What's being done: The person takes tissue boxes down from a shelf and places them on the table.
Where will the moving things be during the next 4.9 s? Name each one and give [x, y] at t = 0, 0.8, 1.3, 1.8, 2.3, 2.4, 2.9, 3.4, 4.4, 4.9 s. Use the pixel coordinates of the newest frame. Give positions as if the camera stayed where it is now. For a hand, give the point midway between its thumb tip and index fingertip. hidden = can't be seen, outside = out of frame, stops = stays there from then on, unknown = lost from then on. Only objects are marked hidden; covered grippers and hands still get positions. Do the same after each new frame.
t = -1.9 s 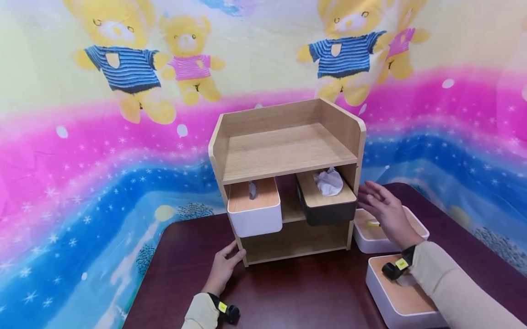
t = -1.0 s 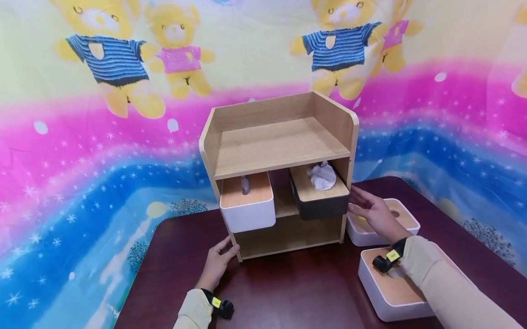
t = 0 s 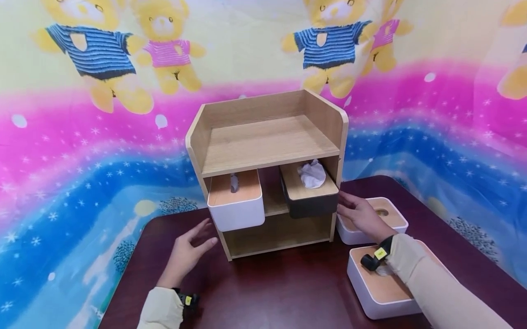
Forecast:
left hand: [214, 229] [211, 212] [233, 207] [267, 204] [294, 211] [300, 213] [317, 220] [328, 212] [345, 200] [344, 201]

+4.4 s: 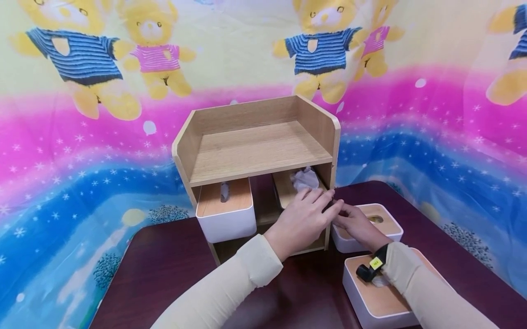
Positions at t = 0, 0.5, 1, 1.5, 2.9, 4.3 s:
black tissue box with wooden lid: [301, 192] [301, 192] [299, 193] [297, 195] [291, 197] [289, 195]
left hand: [338, 207] [337, 208] [337, 210] [335, 206] [315, 205] [313, 208]

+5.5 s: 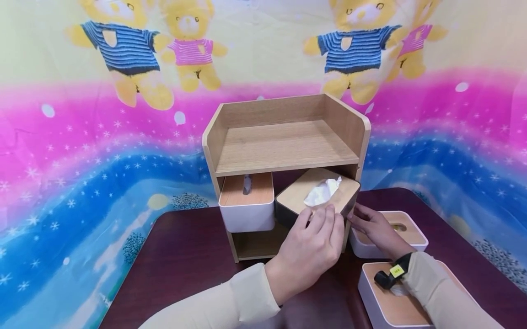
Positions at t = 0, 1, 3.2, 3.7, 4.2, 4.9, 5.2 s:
black tissue box with wooden lid: [319, 199] [327, 201] [323, 229] [319, 235] [310, 239] [301, 245] [298, 249]
left hand: [339, 220] [323, 232] [298, 253] [295, 264] [289, 271] [281, 277] [279, 281]

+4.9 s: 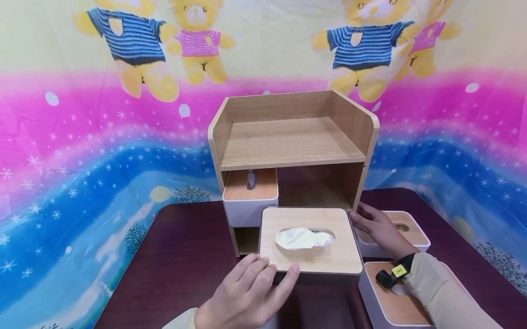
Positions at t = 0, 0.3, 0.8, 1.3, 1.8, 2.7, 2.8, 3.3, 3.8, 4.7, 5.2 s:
black tissue box with wooden lid: [309, 244] [305, 247] [301, 251] [300, 256] [298, 267] [300, 275] [301, 277] [305, 282] [308, 283] [312, 291] [312, 293]
left hand: [288, 275] [285, 279] [281, 282] [279, 289] [281, 299] [285, 308] [286, 309] [289, 313] [292, 312] [298, 319] [301, 321]

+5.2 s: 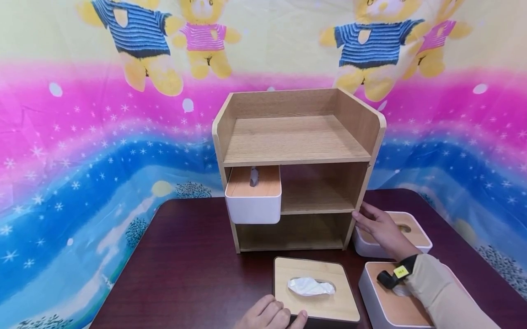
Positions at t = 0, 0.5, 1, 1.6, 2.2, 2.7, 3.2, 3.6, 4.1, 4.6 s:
left hand: [302, 319] [303, 319] [304, 319] [304, 319] [301, 317] [302, 322] [305, 326] outside stops

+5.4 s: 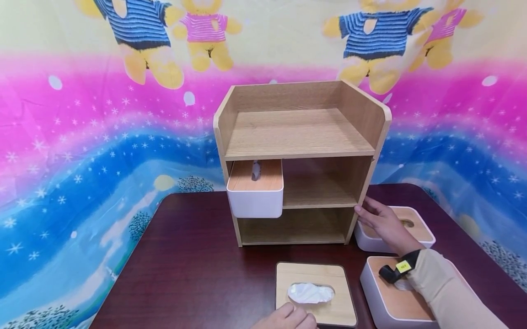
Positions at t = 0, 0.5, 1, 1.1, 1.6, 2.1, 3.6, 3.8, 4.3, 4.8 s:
left hand: outside [309, 324] [287, 284] [285, 277] [279, 250] [280, 232] [290, 202] [289, 200] [283, 193] [283, 194]

